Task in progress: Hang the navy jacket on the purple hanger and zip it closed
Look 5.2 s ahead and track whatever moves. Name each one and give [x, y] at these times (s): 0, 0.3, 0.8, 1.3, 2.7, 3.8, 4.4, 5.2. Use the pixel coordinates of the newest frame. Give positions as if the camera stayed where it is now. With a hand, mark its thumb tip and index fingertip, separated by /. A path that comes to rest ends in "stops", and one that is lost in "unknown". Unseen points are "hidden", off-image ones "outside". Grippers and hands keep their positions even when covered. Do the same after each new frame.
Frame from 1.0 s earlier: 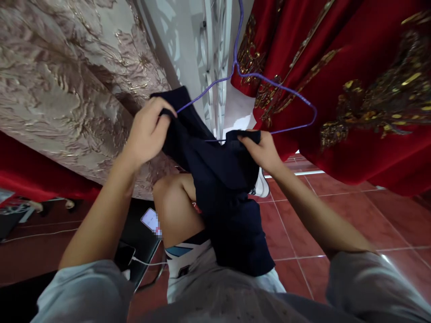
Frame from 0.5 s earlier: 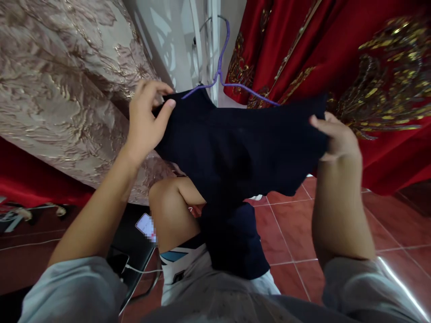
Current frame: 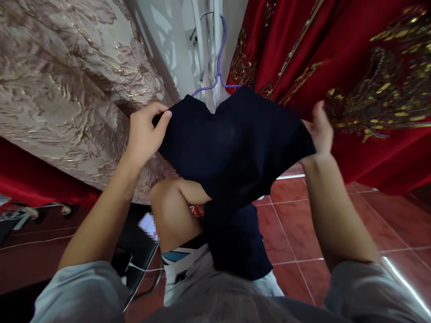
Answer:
navy jacket: [232, 166] [237, 152] [204, 206] [216, 160] [227, 162] [229, 162] [227, 213] [218, 196]
purple wire hanger: [219, 87] [243, 49] [169, 173] [183, 68] [206, 98] stops
left hand: [173, 112]/[174, 112] [187, 111]/[186, 97] [167, 186]/[165, 189] [150, 133]/[155, 115] [219, 176]/[220, 180] [178, 152]/[177, 156] [212, 164]/[219, 162] [159, 174]/[159, 176]

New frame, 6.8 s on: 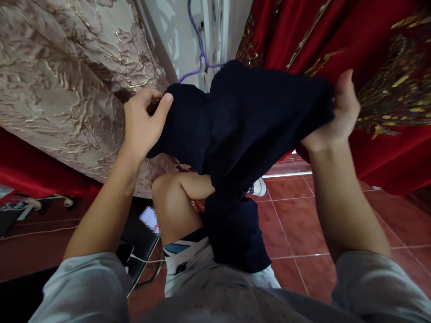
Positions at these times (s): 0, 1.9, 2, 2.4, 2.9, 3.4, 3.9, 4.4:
navy jacket: [232, 148] [216, 161] [216, 162] [221, 156] [222, 157] [222, 158] [227, 163] [228, 160]
purple wire hanger: [204, 74] [226, 85] stops
right hand: [334, 74]/[277, 89] [221, 169]/[224, 170] [223, 175]/[224, 184] [225, 174]/[225, 187] [223, 184]/[226, 190] [240, 99]/[231, 123] [233, 118]/[235, 135] [221, 166]/[224, 175]

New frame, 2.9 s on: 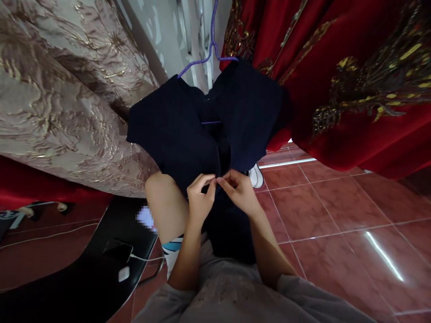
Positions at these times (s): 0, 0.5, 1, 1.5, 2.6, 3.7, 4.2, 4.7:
navy jacket: [214, 151] [214, 152] [218, 157] [221, 153] [226, 208] [214, 182] [234, 154] [230, 150]
purple wire hanger: [211, 70] [211, 70] [211, 70] [211, 70] [211, 70] [222, 80] [208, 67] [211, 58]
left hand: [215, 179]/[218, 179] [218, 169]/[219, 174] [220, 106]/[217, 109] [159, 150]/[160, 159] [205, 166]/[202, 174] [179, 98]/[178, 92] [158, 87]/[148, 80] [172, 89]/[164, 81]
right hand: [217, 179]/[221, 185] [228, 82]/[219, 111] [222, 106]/[226, 125] [214, 161]/[217, 170] [213, 161]/[204, 159] [242, 139]/[235, 123] [311, 61]/[307, 76] unknown

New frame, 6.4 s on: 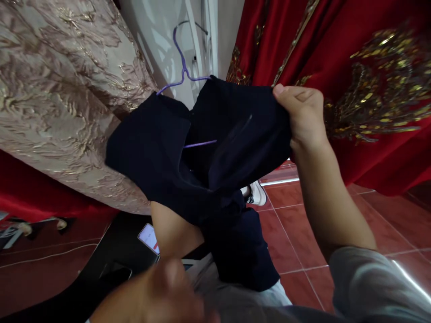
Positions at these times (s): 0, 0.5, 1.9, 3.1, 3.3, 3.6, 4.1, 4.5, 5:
navy jacket: [212, 166] [219, 172] [219, 167] [225, 167] [229, 167] [227, 206] [229, 213] [223, 212] [220, 205]
purple wire hanger: [187, 90] [208, 105] [202, 109] stops
right hand: [271, 80]/[275, 104] [289, 113]/[286, 122] [218, 189]/[217, 199] [204, 167]/[206, 179] [225, 178]/[222, 187] [223, 183]/[225, 176] [222, 165]/[227, 170] [198, 157]/[198, 162] [226, 148]/[231, 155]

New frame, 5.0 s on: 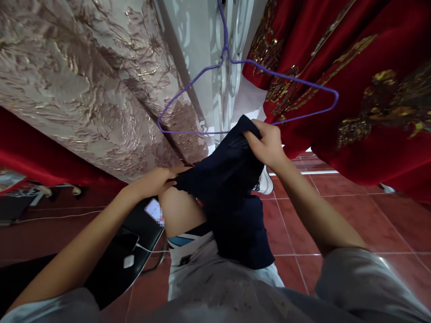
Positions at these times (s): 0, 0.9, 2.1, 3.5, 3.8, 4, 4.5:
navy jacket: [228, 190] [226, 186] [242, 139] [227, 156] [233, 164] [231, 154] [229, 154]
purple wire hanger: [232, 88] [232, 88] [224, 61] [243, 48] [242, 71] stops
left hand: [178, 184]/[177, 185] [178, 107]/[178, 107] [177, 81]/[168, 107] [196, 144]/[187, 133] [188, 164]/[187, 153] [197, 170]/[195, 161] [225, 183]/[226, 178]
right hand: [242, 130]/[246, 138] [250, 135]/[244, 138] [423, 41]/[320, 66] [299, 109]/[326, 47] [285, 142]/[306, 103] [232, 163]/[238, 160] [227, 177]/[229, 188]

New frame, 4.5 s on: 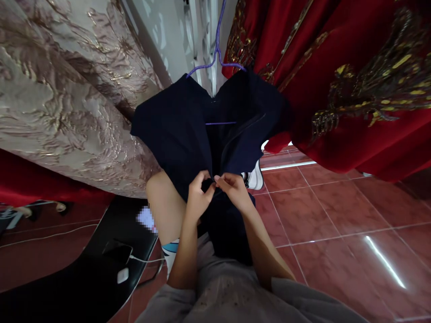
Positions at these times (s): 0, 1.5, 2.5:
navy jacket: [214, 154] [224, 173] [218, 186]
right hand: [213, 178]/[218, 188] [227, 161]/[230, 171] [222, 127]/[221, 129]

